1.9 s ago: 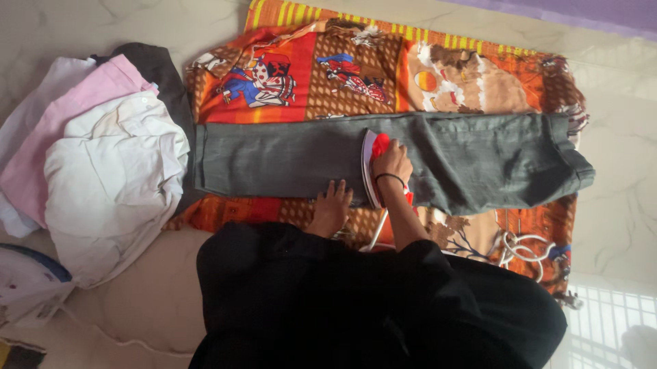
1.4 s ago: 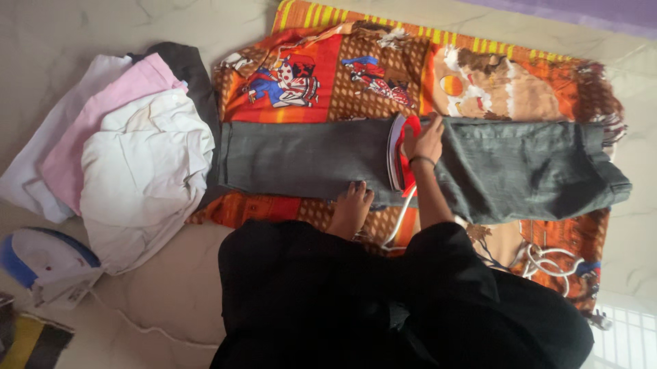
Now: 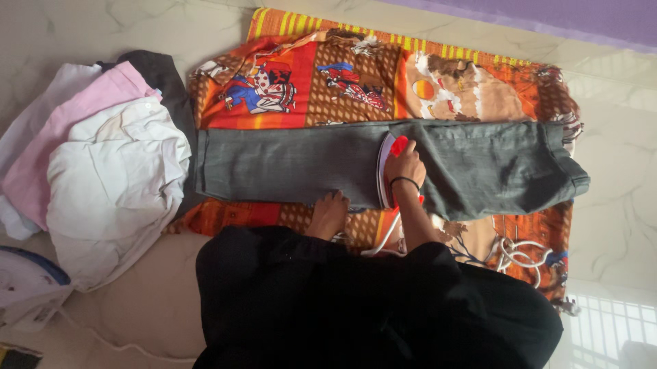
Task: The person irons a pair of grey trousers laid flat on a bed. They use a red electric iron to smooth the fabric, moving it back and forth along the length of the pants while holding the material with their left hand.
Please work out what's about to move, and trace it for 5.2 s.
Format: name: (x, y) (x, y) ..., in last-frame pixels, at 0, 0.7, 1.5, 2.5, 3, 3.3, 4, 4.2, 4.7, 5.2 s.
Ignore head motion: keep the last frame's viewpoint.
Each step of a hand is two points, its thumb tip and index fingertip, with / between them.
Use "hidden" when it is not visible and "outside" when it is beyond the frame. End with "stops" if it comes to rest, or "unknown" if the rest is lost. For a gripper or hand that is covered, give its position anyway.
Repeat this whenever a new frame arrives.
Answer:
red electric iron: (395, 171) (386, 183) (372, 179) (365, 177) (355, 190) (360, 193) (344, 161) (341, 166) (328, 196) (319, 167)
left hand: (346, 218)/(344, 203) (340, 213)/(344, 205) (305, 175)/(292, 164) (316, 189)/(306, 173) (319, 187)/(309, 170) (321, 187)/(310, 169) (319, 183)/(308, 166) (312, 170)/(301, 159) (261, 146)/(265, 141) (250, 148)/(257, 145)
right hand: (393, 152)/(409, 148) (384, 171)/(395, 158) (371, 169)/(381, 156) (367, 167)/(375, 154) (357, 181)/(366, 163) (359, 189)/(378, 169) (342, 149)/(360, 131) (340, 154)/(353, 142) (328, 185)/(345, 170) (318, 156)/(332, 139)

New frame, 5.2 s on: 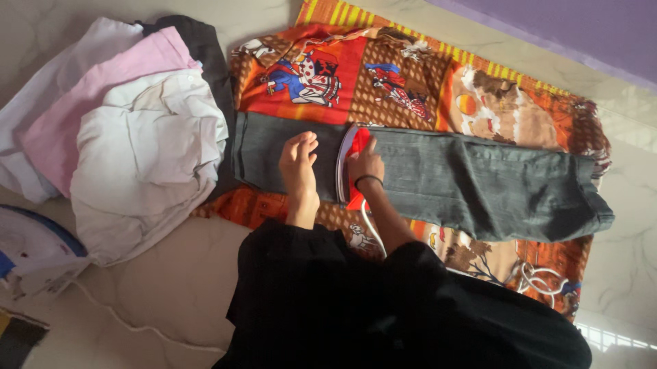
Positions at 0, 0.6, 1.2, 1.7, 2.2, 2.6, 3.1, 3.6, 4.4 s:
red electric iron: (354, 165) (357, 171) (367, 190) (372, 165) (381, 173) (392, 190) (393, 185) (393, 169) (407, 192)
left hand: (305, 137)/(310, 135) (318, 136)/(320, 134) (368, 192)/(358, 197) (367, 196)/(360, 189) (360, 193)/(350, 183) (356, 192)/(346, 181) (372, 208)/(362, 195) (374, 205)/(365, 194) (367, 211)/(358, 204)
right hand: (356, 154)/(373, 139) (357, 164)/(375, 145) (366, 188)/(384, 171) (373, 154)/(389, 137) (384, 164)/(402, 146) (393, 183)/(412, 168) (390, 185)/(412, 164) (394, 162)/(414, 146) (408, 183)/(428, 167)

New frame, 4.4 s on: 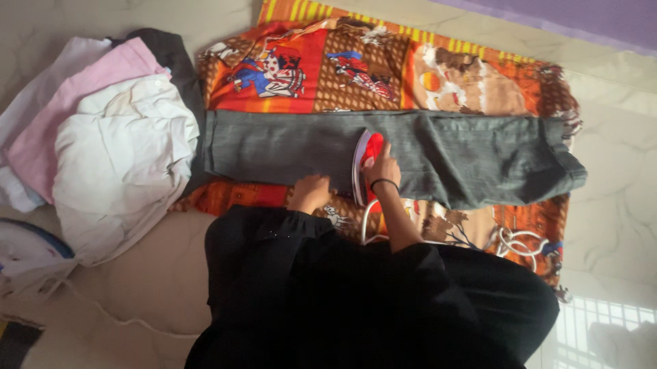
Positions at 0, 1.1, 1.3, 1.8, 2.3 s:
red electric iron: (370, 168) (373, 151) (372, 145) (378, 152) (387, 172)
right hand: (369, 160)/(387, 142) (372, 143)/(390, 128) (368, 142)/(390, 125) (381, 142)/(398, 127) (386, 167)/(407, 149)

